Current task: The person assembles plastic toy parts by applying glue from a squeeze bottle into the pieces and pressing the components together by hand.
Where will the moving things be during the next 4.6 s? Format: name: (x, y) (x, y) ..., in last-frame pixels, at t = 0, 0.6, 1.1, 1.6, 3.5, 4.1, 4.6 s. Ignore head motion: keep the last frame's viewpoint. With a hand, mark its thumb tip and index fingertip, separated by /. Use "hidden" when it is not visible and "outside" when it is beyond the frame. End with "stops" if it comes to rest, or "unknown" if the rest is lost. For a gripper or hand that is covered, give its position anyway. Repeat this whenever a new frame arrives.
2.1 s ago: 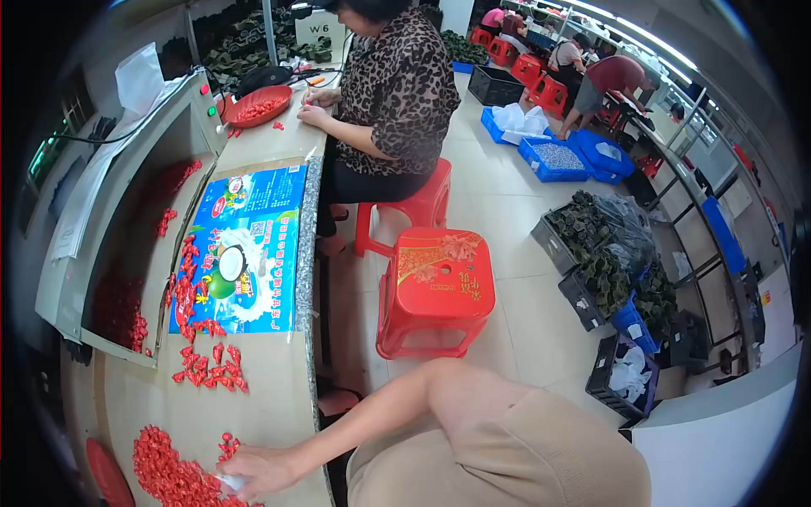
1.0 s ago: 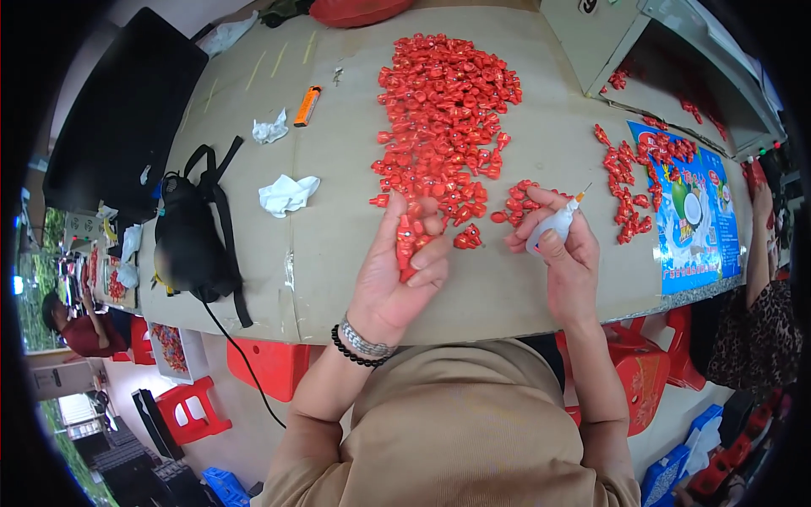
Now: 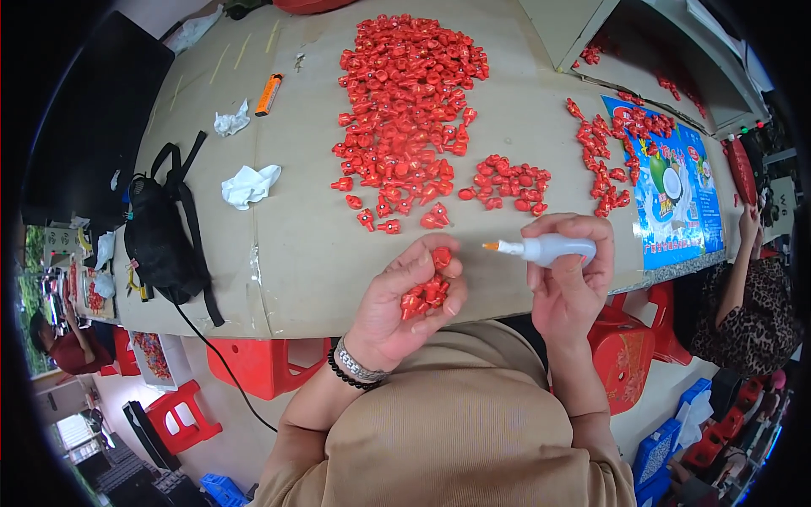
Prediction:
white glue squeeze bottle: (553, 250) (540, 277) (525, 279) (520, 279) (513, 278) (524, 273) (527, 262)
handful of red plastic toy parts: (424, 297) (432, 308) (425, 311) (423, 310) (437, 309) stops
left hand: (422, 252)/(450, 241) (433, 266)/(445, 256) (435, 271)/(440, 257) (431, 269)/(438, 256) (417, 250)/(450, 279) (414, 247)/(446, 276) (407, 245)/(443, 284)
right hand: (564, 255)/(566, 230) (536, 288)/(557, 273) (515, 290)/(537, 278) (508, 293)/(533, 279) (500, 289)/(525, 276) (520, 282)/(537, 266) (530, 262)/(540, 248)

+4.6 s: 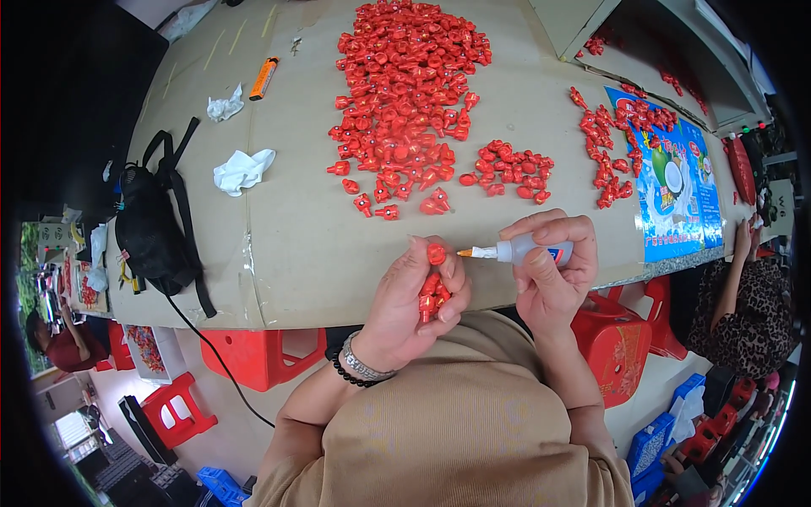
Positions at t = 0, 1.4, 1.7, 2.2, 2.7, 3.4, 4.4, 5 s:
white glue squeeze bottle: (532, 251) (530, 251) (540, 246) (543, 241) (535, 253) (539, 253) (561, 197) (518, 210)
handful of red plastic toy parts: (432, 297) (436, 294) (436, 292) (430, 295) (430, 295) (427, 298) (414, 290) (419, 298)
left hand: (407, 231)/(443, 272) (417, 235)/(448, 270) (420, 237)/(450, 262) (429, 252)/(440, 244) (445, 261)/(441, 248) (433, 258)/(432, 239) (409, 250)/(421, 239) (422, 252)/(432, 243)
right hand: (536, 250)/(546, 237) (535, 251)/(543, 239) (547, 244)/(554, 233) (554, 239)/(560, 228) (540, 255)/(553, 244) (548, 255)/(555, 241) (531, 202)/(545, 174) (508, 205)/(508, 192)

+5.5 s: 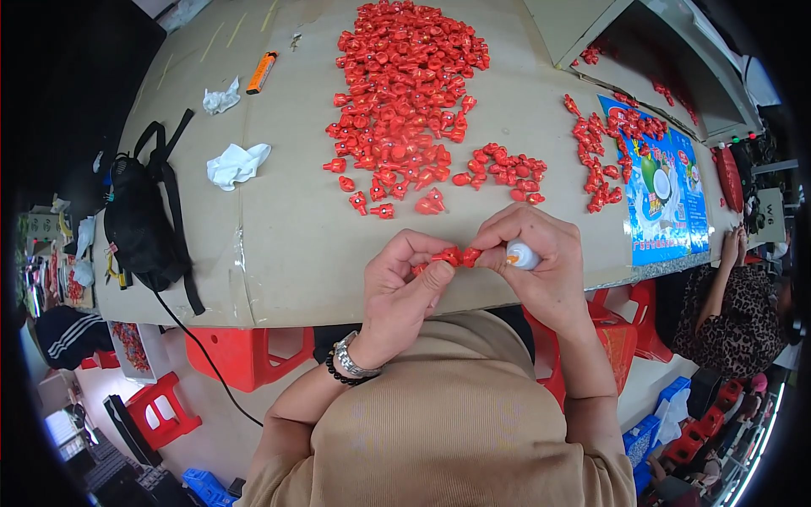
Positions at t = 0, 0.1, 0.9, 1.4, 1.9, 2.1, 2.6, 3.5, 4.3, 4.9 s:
white glue squeeze bottle: (522, 255) (520, 256) (513, 264) (512, 249) (501, 259) (500, 263) (494, 266) (587, 205) (480, 244) (473, 226)
handful of red plastic toy parts: (419, 271) (421, 271) (423, 276) (434, 290) (432, 292) (433, 293) (431, 289) (436, 260) (430, 280) (431, 277)
red plastic toy body: (449, 257) (450, 259) (457, 267) (455, 250) (449, 251) (451, 255) (451, 252) (566, 185) (574, 183) (574, 183)
small red plastic toy cap: (470, 256) (469, 257) (467, 264) (466, 245) (460, 247) (460, 252) (461, 253) (578, 187) stops
left hand: (446, 263)/(446, 251) (448, 265)/(447, 252) (457, 273)/(451, 268) (445, 254)/(452, 256) (426, 234)/(445, 257) (433, 240)/(446, 262) (432, 236)/(446, 256) (418, 194)/(466, 215) (432, 228)/(447, 236) (441, 228)/(459, 251)
right hand: (482, 258)/(482, 242) (481, 259)/(483, 245) (471, 266)/(476, 257) (470, 253)/(468, 232) (463, 254)/(465, 235) (465, 259)/(464, 242) (462, 262)/(464, 245) (566, 200)/(573, 189) (456, 258)/(457, 230) (454, 241)/(474, 228)

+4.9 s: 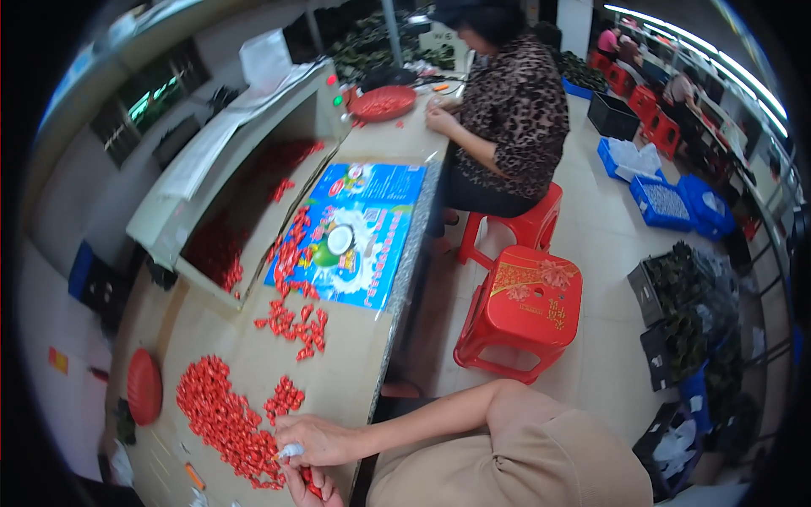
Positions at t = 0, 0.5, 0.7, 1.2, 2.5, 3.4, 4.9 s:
white glue squeeze bottle: (291, 450) (284, 438) (278, 429) (272, 427) (282, 430) (293, 446) (296, 438)
left hand: (286, 466)/(301, 464) (280, 464)/(294, 467) (285, 462)/(297, 461) (283, 463)/(289, 452) (288, 472)/(295, 464) (283, 473)/(307, 469) (292, 473)/(293, 464)
right hand: (296, 463)/(292, 451) (304, 454)/(278, 431) (302, 444)/(273, 419) (280, 437)/(269, 423) (278, 426)/(275, 412) (294, 453)/(288, 436) (296, 445)/(295, 427)

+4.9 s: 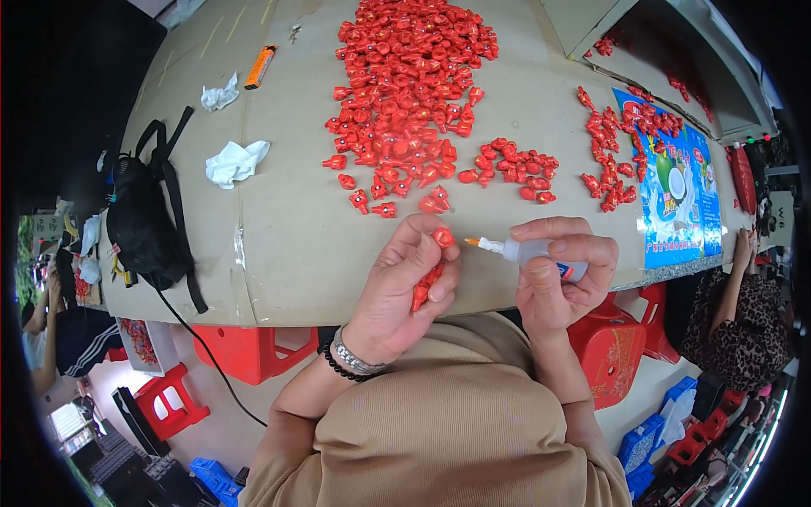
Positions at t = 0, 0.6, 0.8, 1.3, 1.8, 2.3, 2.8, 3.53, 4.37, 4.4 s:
white glue squeeze bottle: (542, 256) (534, 255) (538, 258) (538, 259) (549, 244) (536, 234) (535, 242) (539, 238) (586, 199) (585, 196)
right hand: (531, 260)/(559, 247) (523, 259)/(549, 246) (526, 266)/(554, 253) (522, 269)/(553, 255) (557, 239)/(567, 231) (549, 224)/(554, 217) (545, 235)/(552, 224) (549, 229)/(557, 220) (577, 205)/(595, 184) (574, 203)/(593, 181)

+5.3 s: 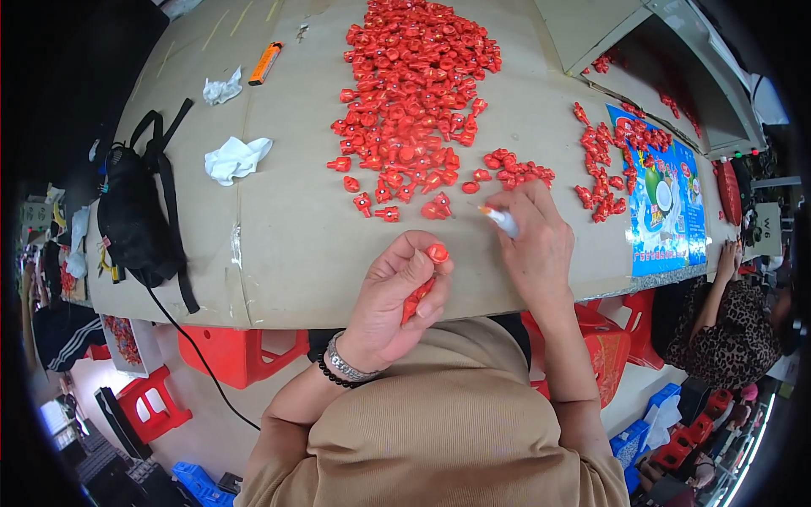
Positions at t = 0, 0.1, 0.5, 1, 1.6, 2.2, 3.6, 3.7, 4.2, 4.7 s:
white glue squeeze bottle: (503, 222) (508, 235) (526, 238) (539, 265) (527, 272) (530, 262) (517, 269) (516, 267) (531, 262) (533, 291)
handful of red plastic toy parts: (416, 299) (416, 300) (416, 304) (430, 291) (431, 280) (425, 273) (423, 269) (424, 268) (430, 277) hidden
red plastic toy body: (437, 253) (438, 254) (441, 257) (462, 260) (465, 271) (469, 265) (465, 267) (466, 266) (472, 257) (475, 277)
small red plastic toy cap: (492, 210) (492, 213) (493, 223) (488, 256) (481, 273) (483, 264) (480, 265) (481, 264) (493, 256) (493, 279)
left hand: (417, 252)/(436, 251) (417, 252)/(435, 253) (422, 253)/(437, 253) (453, 256)/(460, 250) (469, 277)/(459, 268) (461, 273)/(458, 267) (461, 262)/(453, 266) (461, 264)/(455, 266) (465, 266)/(454, 252) (466, 276)/(452, 287)
right hand: (501, 219)/(502, 204) (502, 230)/(502, 215) (508, 229)/(506, 218) (500, 255)/(506, 243) (494, 274)/(499, 257) (477, 264)/(490, 252) (465, 274)/(482, 261) (465, 274)/(482, 261) (486, 268)/(493, 249) (481, 288)/(489, 274)

